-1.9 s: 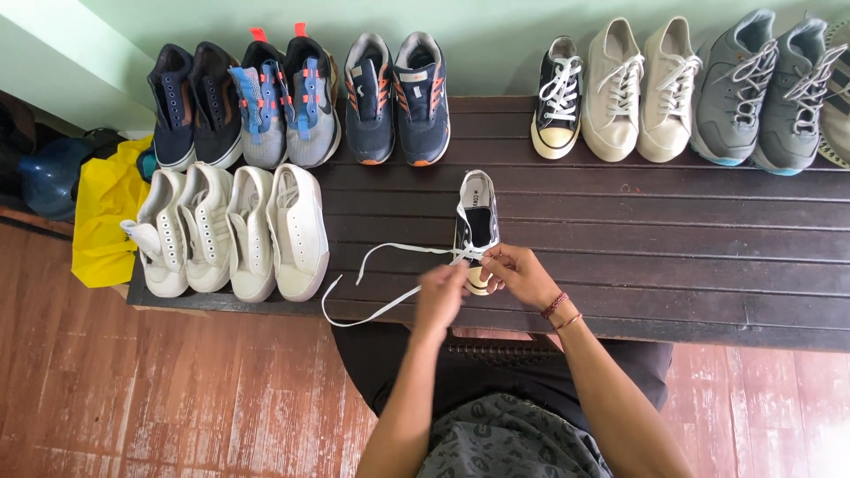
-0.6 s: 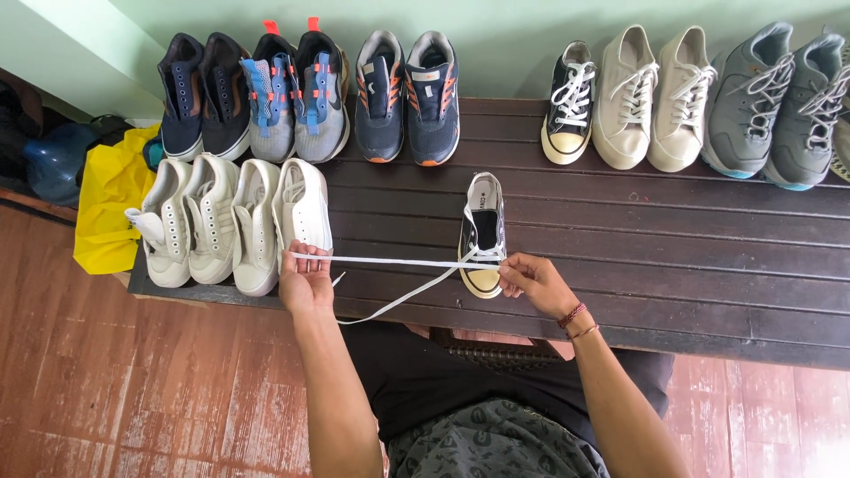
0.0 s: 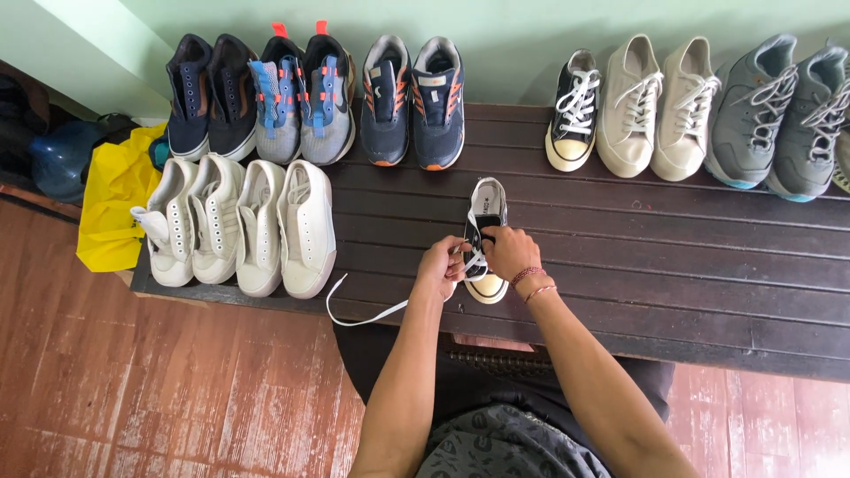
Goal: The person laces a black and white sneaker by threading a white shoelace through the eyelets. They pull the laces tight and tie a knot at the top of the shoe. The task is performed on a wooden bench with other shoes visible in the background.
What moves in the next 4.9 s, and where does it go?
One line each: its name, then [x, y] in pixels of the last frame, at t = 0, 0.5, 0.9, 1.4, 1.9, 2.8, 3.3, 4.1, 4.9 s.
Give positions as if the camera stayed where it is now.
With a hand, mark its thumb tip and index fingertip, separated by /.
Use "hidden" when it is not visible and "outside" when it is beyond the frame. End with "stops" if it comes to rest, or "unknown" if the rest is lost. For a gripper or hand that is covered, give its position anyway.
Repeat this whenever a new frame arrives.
white shoelace: [469, 262] [471, 260] [469, 266] [483, 249] [490, 245] [492, 243] [493, 243] [508, 244] [475, 255]
left hand: [463, 239]/[472, 246] [471, 237]/[478, 243] [482, 226]/[472, 248] [474, 228]/[460, 245] [456, 229]/[462, 228] [463, 246]/[445, 241] [467, 237]/[469, 245] [480, 227]/[477, 239] [482, 229]/[479, 236]
right hand: [485, 243]/[480, 232] [481, 249]/[474, 239] [482, 246]/[478, 242] [615, 220]/[606, 220] [665, 256]/[651, 263] [683, 251]/[673, 257] [684, 247]/[674, 251] [787, 298]/[771, 295] [447, 471]/[433, 454]

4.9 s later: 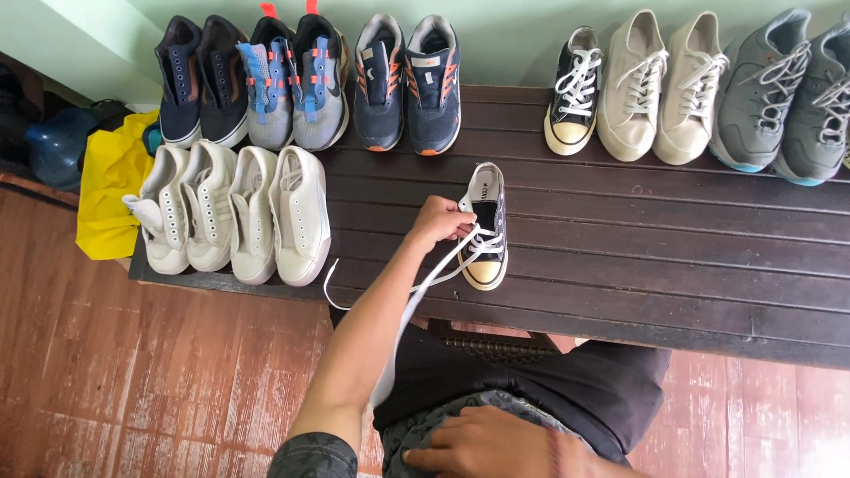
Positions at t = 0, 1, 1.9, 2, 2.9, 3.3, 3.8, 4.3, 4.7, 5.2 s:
white shoelace: [465, 244] [491, 243] [509, 245] [527, 247] [506, 248] [507, 248] [509, 250] [507, 254] [507, 244] [499, 242]
left hand: [474, 217]/[472, 224] [473, 248]/[473, 237] [497, 245]/[502, 229] [528, 250]/[532, 237] [478, 242]/[479, 252] [473, 244]/[475, 250] [477, 246]/[479, 250] [480, 238]/[483, 242] [490, 229]/[491, 219] [495, 226]/[497, 219]
right hand: [431, 460]/[419, 443] [538, 253]/[543, 252] [720, 279]/[716, 268] [728, 278]/[724, 269] [818, 246]/[805, 254] [803, 226]/[790, 235] [761, 223]/[761, 213] [760, 240]/[759, 237] [513, 222]/[511, 220] [501, 222]/[503, 221]

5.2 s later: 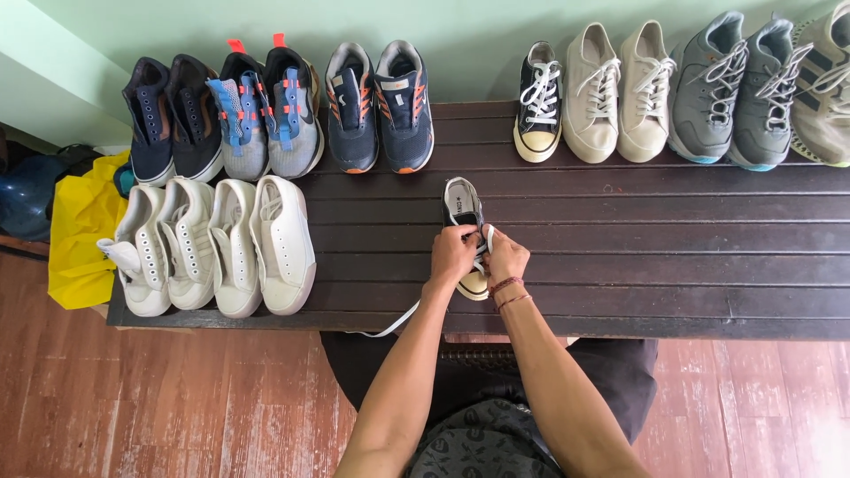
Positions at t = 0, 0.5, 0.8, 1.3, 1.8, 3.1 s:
left hand: [479, 234]/[481, 227] [475, 237]/[477, 236] [472, 239]/[474, 240] [463, 240]/[469, 240] [470, 241]/[475, 223] [484, 251]/[489, 229]
right hand: [485, 230]/[487, 229] [485, 230]/[489, 223] [493, 236]/[489, 227] [484, 224]/[476, 222] [523, 180]/[516, 170] [705, 467]/[678, 470]

